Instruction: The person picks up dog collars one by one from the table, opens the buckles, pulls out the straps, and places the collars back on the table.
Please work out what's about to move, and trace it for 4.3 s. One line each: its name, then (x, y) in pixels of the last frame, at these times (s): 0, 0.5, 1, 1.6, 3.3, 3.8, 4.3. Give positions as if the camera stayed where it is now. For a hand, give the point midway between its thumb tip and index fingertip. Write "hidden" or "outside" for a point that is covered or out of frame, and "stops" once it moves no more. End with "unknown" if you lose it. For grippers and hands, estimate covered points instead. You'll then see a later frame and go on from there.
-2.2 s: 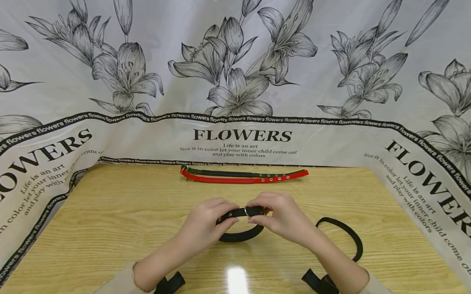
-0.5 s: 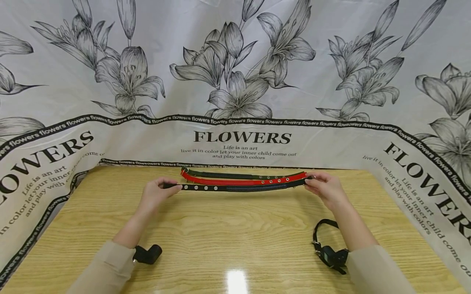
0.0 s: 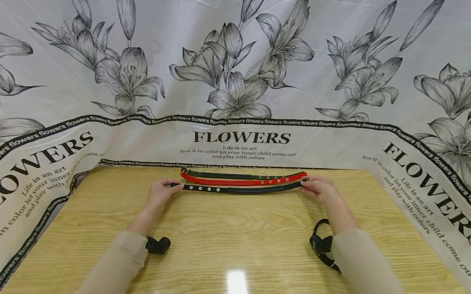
black dog collar: (325, 245) (325, 245) (325, 245) (325, 245) (325, 245) (332, 237) (323, 235)
left hand: (189, 183) (187, 182) (185, 183) (183, 185) (269, 212) (304, 225) (317, 233)
right hand: (307, 179) (308, 179) (311, 178) (318, 178) (359, 225) (356, 234) unknown

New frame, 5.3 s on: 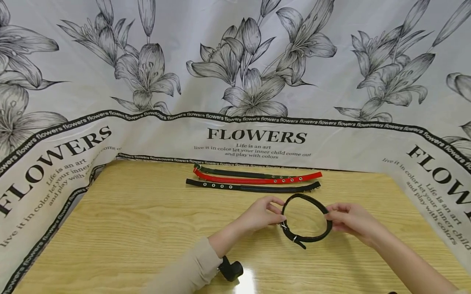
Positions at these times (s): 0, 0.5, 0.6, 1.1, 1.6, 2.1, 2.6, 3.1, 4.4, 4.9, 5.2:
black dog collar: (306, 219) (281, 210) (277, 209) (272, 206) (262, 213) (260, 227) (268, 233) (265, 235) (252, 217) stops
left hand: (293, 212) (268, 202) (264, 201) (253, 206) (260, 221) (259, 223) (261, 220) (255, 207) (256, 211) (256, 213) (253, 214)
right hand: (329, 215) (303, 201) (299, 199) (294, 198) (283, 207) (267, 214) (267, 219) (270, 211) (268, 198) (274, 198) (283, 193)

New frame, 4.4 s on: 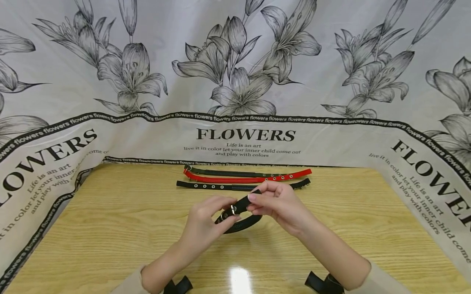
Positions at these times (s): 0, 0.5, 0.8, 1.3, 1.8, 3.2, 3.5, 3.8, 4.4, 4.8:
black dog collar: (241, 216) (241, 220) (239, 220) (240, 221) (241, 220) (244, 215) (244, 214) (243, 214) (243, 225) (247, 230)
left hand: (246, 210) (246, 212) (244, 214) (241, 209) (240, 207) (234, 212) (231, 212) (232, 211) (240, 211) (247, 217)
right hand: (258, 197) (263, 197) (272, 191) (263, 202) (259, 213) (271, 204) (272, 203) (271, 204) (263, 209) (255, 213)

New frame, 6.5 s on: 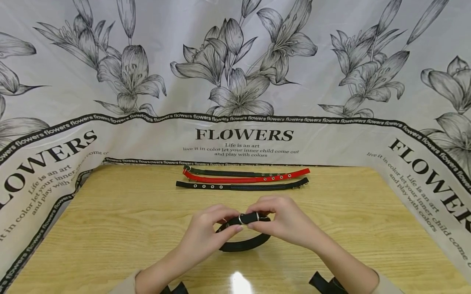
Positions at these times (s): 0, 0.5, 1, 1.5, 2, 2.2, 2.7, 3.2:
black dog collar: (244, 232) (244, 226) (242, 224) (241, 206) (240, 197) stops
left hand: (250, 223) (240, 215) (205, 184) (191, 183) (183, 186) (183, 187) (180, 189) (181, 191)
right hand: (253, 220) (262, 211) (290, 183) (311, 175) (315, 179) (315, 182) (313, 186) (305, 192)

